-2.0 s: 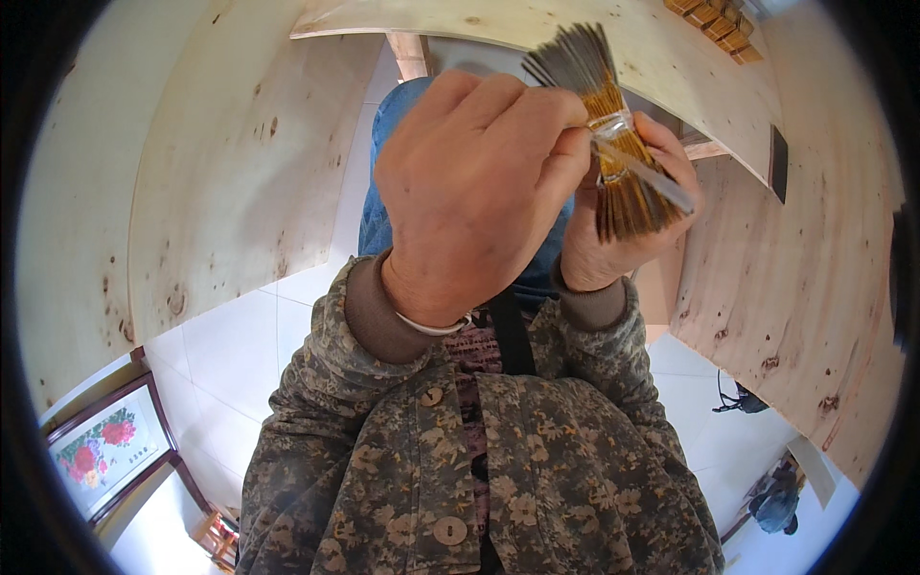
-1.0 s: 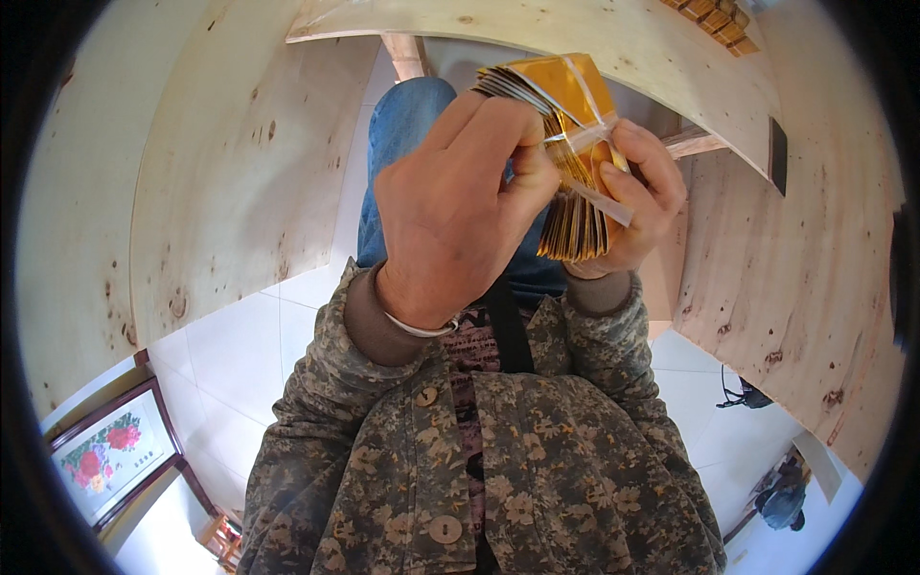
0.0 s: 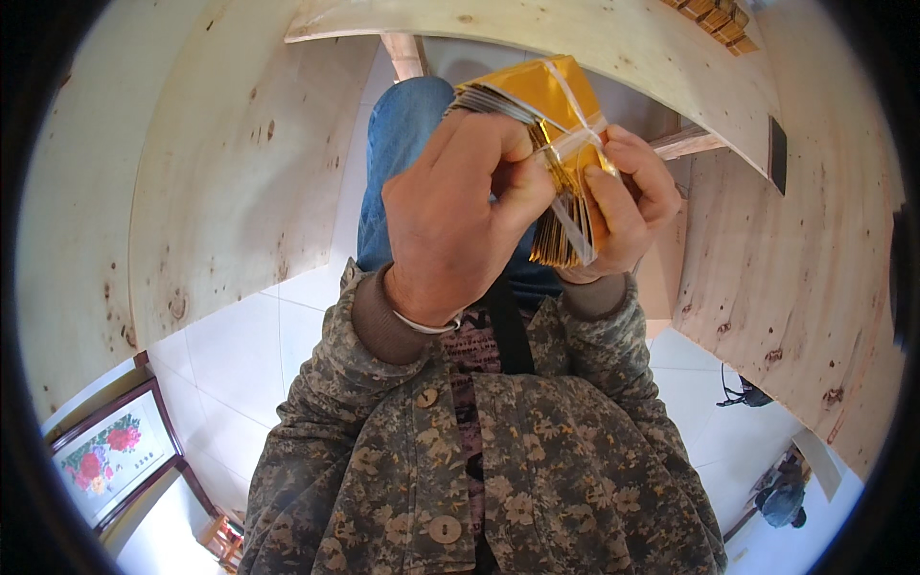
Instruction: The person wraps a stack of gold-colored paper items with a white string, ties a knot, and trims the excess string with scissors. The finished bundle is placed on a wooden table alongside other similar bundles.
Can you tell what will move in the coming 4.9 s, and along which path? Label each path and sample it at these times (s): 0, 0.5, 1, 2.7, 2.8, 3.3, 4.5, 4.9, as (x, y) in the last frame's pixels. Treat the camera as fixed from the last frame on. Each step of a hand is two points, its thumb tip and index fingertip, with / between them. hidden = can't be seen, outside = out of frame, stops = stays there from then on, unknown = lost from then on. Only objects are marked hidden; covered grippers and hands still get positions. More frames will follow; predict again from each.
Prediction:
stack of gold foil papers: (561, 151) (554, 148) (542, 144) (555, 106) (558, 106) (645, 125) (680, 250) (671, 258)
white plastic string: (563, 147) (555, 146) (538, 148) (519, 122) (515, 119) (558, 150) (587, 316) (562, 289)
left hand: (533, 157)/(516, 154) (519, 150)/(507, 136) (511, 148)/(496, 159) (465, 135)/(474, 127) (450, 132)/(464, 126) (444, 151)/(476, 153) (481, 329)/(514, 333) (379, 220)/(401, 229)
right hand: (559, 169)/(589, 164) (550, 173)/(572, 174) (543, 168)/(566, 164) (592, 126)/(569, 108) (593, 125)/(569, 107) (644, 132)/(604, 103) (725, 229)/(712, 202) (730, 241)/(716, 214)

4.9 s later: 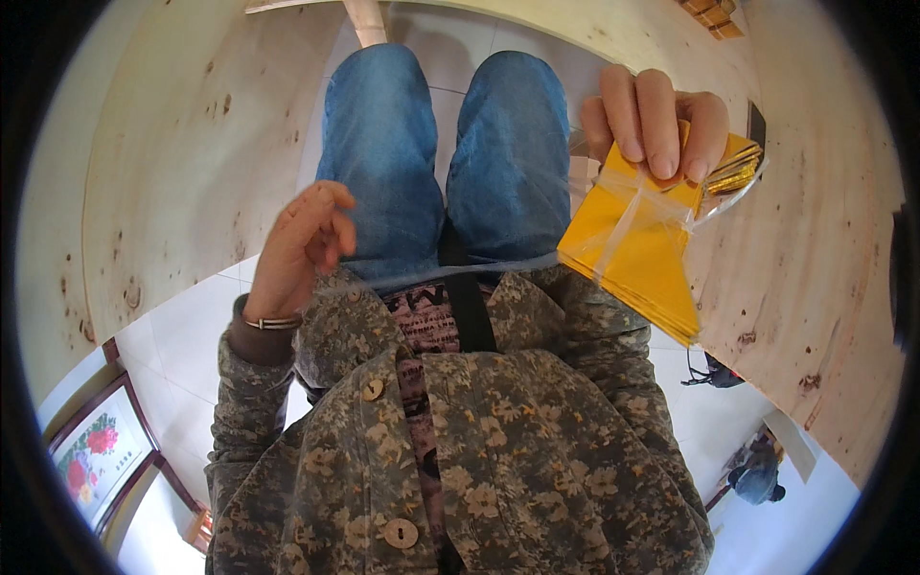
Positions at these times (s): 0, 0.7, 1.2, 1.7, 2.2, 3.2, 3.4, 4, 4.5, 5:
stack of gold foil papers: (647, 230) (610, 234) (590, 234) (563, 211) (512, 165) (580, 77) (581, 65) (564, 37) (551, 38) (477, 138)
white plastic string: (525, 263) (597, 223) (579, 233) (551, 209) (486, 165) (582, 93) (585, 75) (564, 39) (509, 37) (446, 69)
left hand: (327, 191)/(352, 200) (526, 233)/(537, 221) (517, 236)/(509, 229) (506, 203)/(497, 211) (440, 114)/(413, 133) unknown
right hand: (713, 215)/(699, 184) (659, 237)/(626, 193) (623, 252)/(584, 188) (597, 235)/(548, 154) (530, 160)/(508, 125) (615, 82)/(605, 76) (615, 81)/(603, 68) (603, 56)/(596, 35) (568, 72)/(599, 34) (506, 165)/(518, 112)

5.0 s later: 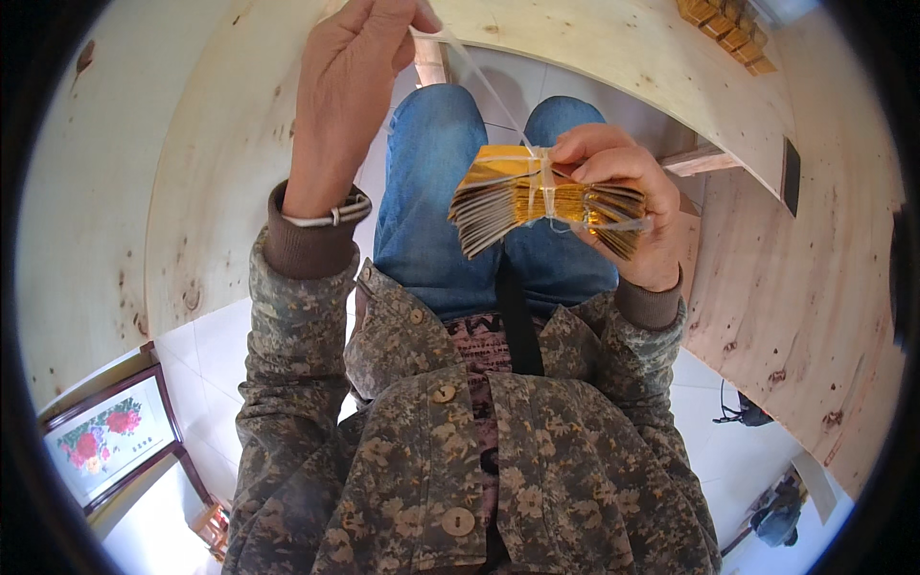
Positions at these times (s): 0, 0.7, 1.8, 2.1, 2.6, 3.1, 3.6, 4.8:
stack of gold foil papers: (543, 194) (553, 146) (574, 149) (569, 158) (555, 164) (556, 170) (563, 191) (506, 227)
white plastic string: (517, 129) (549, 119) (557, 138) (550, 145) (534, 141) (535, 155) (539, 181) (495, 165)
left hand: outside/(426, 33) (372, 173)/(426, 158) (511, 159)/(502, 139) (495, 135)/(484, 124) (460, 102)/(449, 99) (491, 120)/(487, 110) (503, 143)/(496, 137) (475, 85)/(485, 95)
right hand: (566, 218)/(579, 173) (578, 174)/(581, 159) (557, 193)/(555, 192) (553, 199)/(544, 199) (551, 206)/(547, 209) (551, 208)/(540, 207) (562, 224)/(548, 230) (548, 260)/(536, 261)

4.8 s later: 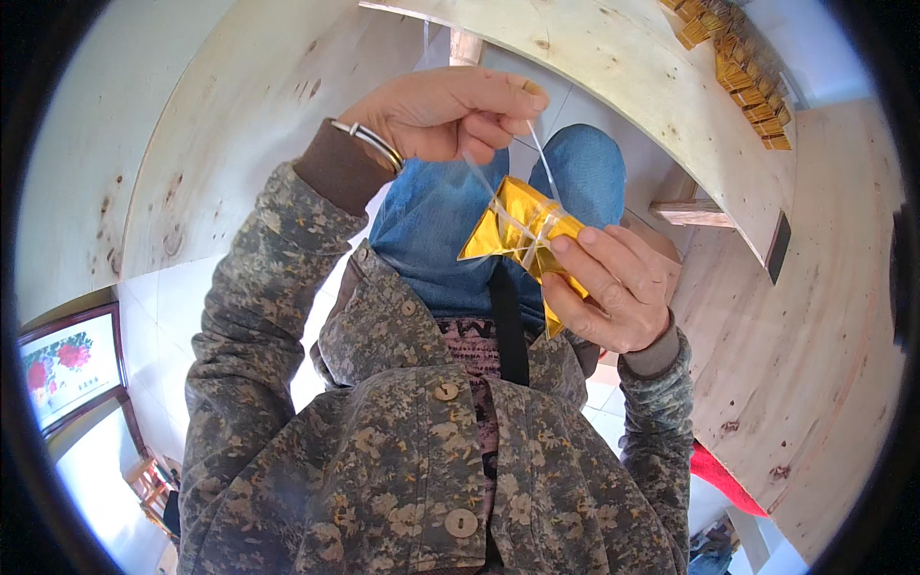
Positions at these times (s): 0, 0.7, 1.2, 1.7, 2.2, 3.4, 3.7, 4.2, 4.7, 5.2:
stack of gold foil papers: (529, 241) (520, 274) (620, 237) (664, 172) (670, 146) (656, 138) (660, 139) (652, 150) (638, 151) (614, 165)
white plastic string: (535, 180) (546, 206) (577, 172) (601, 195) (577, 180) (612, 145) (648, 140) (637, 150) (625, 154) (632, 160)
left hand: (540, 99)/(542, 110) (552, 157)/(563, 150) (526, 142)/(530, 149) (512, 66)/(531, 77) (419, 124)/(432, 141) (423, 122)/(400, 75) (607, 133)/(617, 125) (598, 138)/(602, 136) (581, 157)/(585, 156) (593, 130)/(617, 152)
right hand: (561, 281)/(552, 280) (560, 300)/(555, 305) (624, 266)/(673, 245) (683, 228)/(691, 185) (678, 182)/(688, 159) (668, 180)/(690, 150) (653, 186)/(681, 150) (621, 186)/(671, 167) (625, 181)/(667, 176) (603, 201)/(606, 193)

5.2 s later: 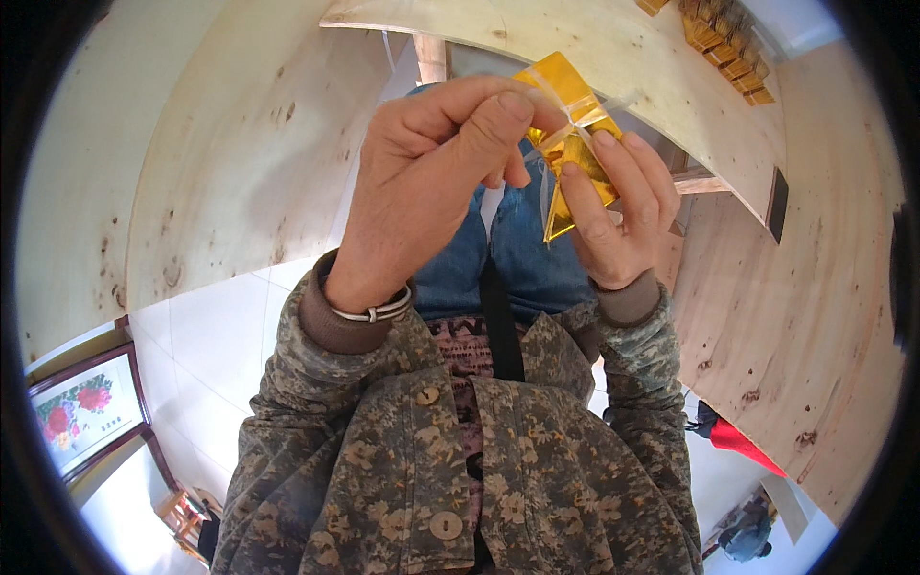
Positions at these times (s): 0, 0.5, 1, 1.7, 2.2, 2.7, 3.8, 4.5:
stack of gold foil papers: (572, 137) (584, 133) (579, 157) (574, 178) (567, 196) (532, 219) (588, 178) (599, 159)
white plastic string: (568, 122) (561, 142) (504, 182) (570, 181) (556, 188) (501, 195) (550, 183) (540, 172)
left hand: (515, 99)/(554, 118) (505, 167)/(527, 179) (358, 196)/(400, 247) (528, 167)/(526, 152) (528, 157)/(516, 157) (500, 109)/(506, 98) (504, 150)/(527, 136) (450, 88)/(485, 109)
right hand: (570, 177)/(565, 165) (596, 179)/(588, 170) (599, 192)/(593, 185) (576, 224)/(566, 225) (561, 246)/(547, 246) (571, 253)/(546, 258) (601, 227)/(599, 218) (600, 198)/(630, 158)

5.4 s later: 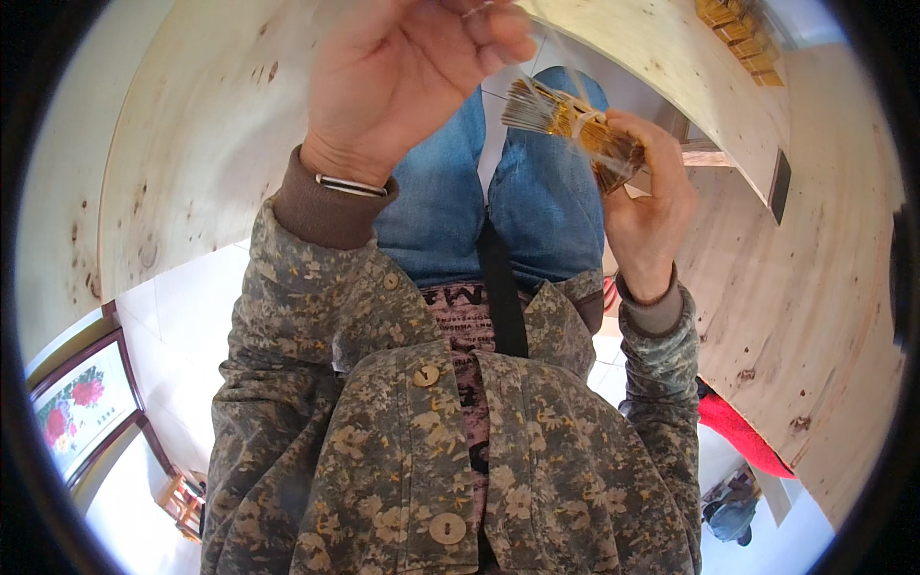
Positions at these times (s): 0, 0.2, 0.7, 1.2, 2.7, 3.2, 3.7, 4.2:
stack of gold foil papers: (575, 126) (585, 131) (572, 149) (585, 128) (580, 150) (572, 161) (516, 188) (523, 179)
white plastic string: (563, 86) (532, 97) (538, 106) (504, 100) (525, 146) (538, 162) (514, 185) (521, 181)
left hand: outside outside outside outside (301, 72)/(325, 57) (432, 148)/(404, 84) (482, 179)/(485, 166) (492, 176)/(495, 179)
right hand: (604, 159)/(618, 126) (601, 156)/(613, 131) (597, 153)/(591, 139) (633, 132)/(606, 115) (620, 142)/(602, 126) (622, 158)/(596, 140) (567, 159)/(540, 163) (611, 223)/(612, 220)

